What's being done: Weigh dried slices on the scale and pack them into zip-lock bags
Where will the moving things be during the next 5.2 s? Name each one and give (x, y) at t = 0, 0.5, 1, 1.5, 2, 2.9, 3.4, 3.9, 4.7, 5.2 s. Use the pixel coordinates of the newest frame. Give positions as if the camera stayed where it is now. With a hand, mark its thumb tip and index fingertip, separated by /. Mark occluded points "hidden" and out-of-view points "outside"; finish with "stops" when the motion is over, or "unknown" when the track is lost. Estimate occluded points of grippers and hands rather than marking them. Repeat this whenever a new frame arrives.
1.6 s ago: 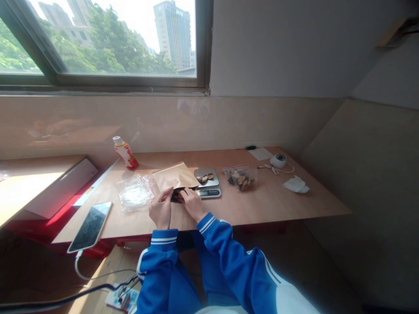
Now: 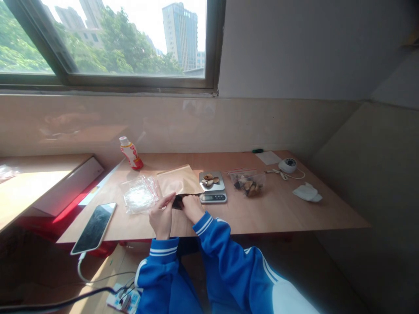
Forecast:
dark dried slice: hidden (182, 205) (217, 185) (220, 185) stops
brown dried slice: hidden hidden hidden hidden hidden hidden hidden (185, 200) (219, 174) (219, 174)
left hand: (173, 198)/(173, 193) (171, 197)/(171, 193) (170, 198)/(169, 194) (171, 198)/(170, 195) (169, 196)/(168, 193) (177, 196)/(176, 192) (181, 197)/(181, 193) (177, 197)/(176, 193) (166, 203)/(169, 195) (152, 197)/(150, 197)
right hand: (180, 201)/(179, 200) (186, 206)/(181, 206) (220, 186)/(216, 184) (226, 193)/(222, 189) (231, 207)/(226, 206) (188, 203)/(184, 199) (179, 189)/(173, 185) (190, 202)/(186, 197) (228, 179)/(223, 176) (230, 205)/(225, 204)

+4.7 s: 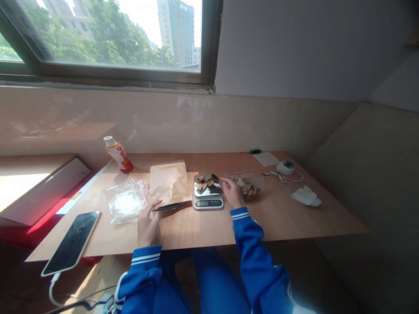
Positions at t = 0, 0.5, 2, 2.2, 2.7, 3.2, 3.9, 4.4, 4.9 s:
clear zip-lock bag: (128, 201) (129, 201) (196, 222) (198, 221) (199, 213) (204, 212) (202, 214) stops
dark dried slice: (215, 190) (215, 190) (215, 190) (215, 190) (215, 190) (218, 186) (197, 206) (196, 207) hidden
left hand: (157, 211)/(161, 202) (141, 204)/(139, 203) (182, 223)/(183, 223) (179, 225)/(178, 225) (189, 210)/(188, 210) (195, 211)/(194, 209) (193, 212)/(191, 209) stops
right hand: (224, 183)/(220, 180) (227, 212)/(222, 211) (206, 218)/(214, 223) (218, 213)/(214, 214) (219, 190)/(221, 189) (220, 188)/(223, 187) (201, 191)/(201, 184) (208, 186)/(208, 182) (209, 190)/(204, 189)

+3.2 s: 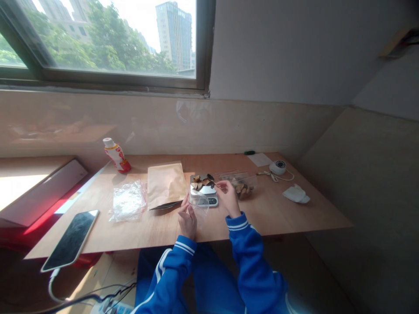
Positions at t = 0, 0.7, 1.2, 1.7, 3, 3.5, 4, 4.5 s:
dark dried slice: (211, 184) (192, 203) (191, 204) hidden hidden hidden hidden hidden
right hand: (214, 186)/(217, 185) (196, 190)/(196, 183) (202, 184)/(203, 181) (204, 187)/(198, 187) (204, 182)/(200, 176) (199, 183)/(200, 180) (206, 181)/(203, 176) (206, 183)/(204, 179)

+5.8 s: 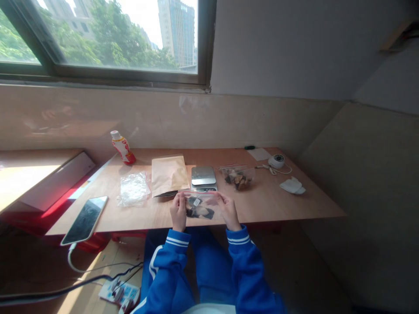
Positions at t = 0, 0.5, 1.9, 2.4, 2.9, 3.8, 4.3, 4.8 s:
clear zip-lock bag: (201, 206) (199, 201) (206, 199) (206, 196) stops
left hand: (183, 194)/(189, 197) (180, 192)/(184, 196) (184, 191)/(185, 191) (186, 190)/(186, 188) (190, 191)/(190, 189) (188, 192)/(189, 194) (196, 190)/(197, 191) (194, 190)/(196, 191)
right hand: (216, 193)/(207, 193) (221, 191)/(217, 191) (232, 188)/(229, 189) (232, 188)/(229, 185) (227, 189)/(224, 188) (228, 190)/(225, 192) (223, 189)/(220, 190) (222, 190)/(219, 189)

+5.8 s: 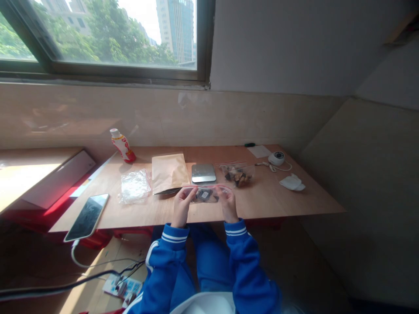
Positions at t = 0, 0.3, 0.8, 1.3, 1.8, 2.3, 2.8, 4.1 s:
clear zip-lock bag: (206, 194) (205, 195) (206, 196) (203, 195) (205, 194) (205, 192) (208, 194) (238, 180)
left hand: (197, 188)/(197, 188) (200, 191)/(199, 189) (201, 191)/(201, 188) (201, 190)/(202, 188) (205, 190)/(204, 185) (204, 188)/(204, 186) (193, 182)/(203, 186) (165, 193)/(170, 181)
right hand: (216, 188)/(213, 187) (210, 190)/(208, 188) (212, 189)/(210, 189) (206, 192)/(205, 190) (209, 187)/(208, 187) (208, 186)/(212, 182) (225, 181)/(218, 181) (233, 186)/(238, 179)

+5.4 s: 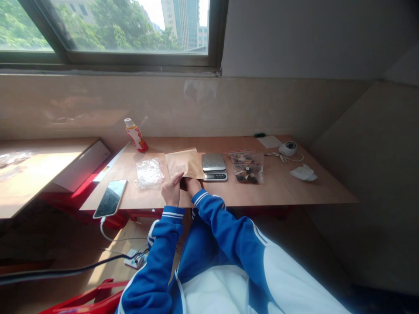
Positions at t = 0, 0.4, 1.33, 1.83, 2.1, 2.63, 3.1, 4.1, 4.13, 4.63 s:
small bunch of dried slices: hidden hidden (201, 173) (214, 160) stops
right hand: (181, 176)/(180, 176) (187, 183)/(182, 181) (203, 179)/(198, 175) (215, 161)/(210, 157) (217, 165)/(214, 158) (182, 186)/(178, 185) (181, 182)/(177, 184) (206, 160)/(205, 161) (205, 159)/(205, 160) (183, 188)/(178, 182)

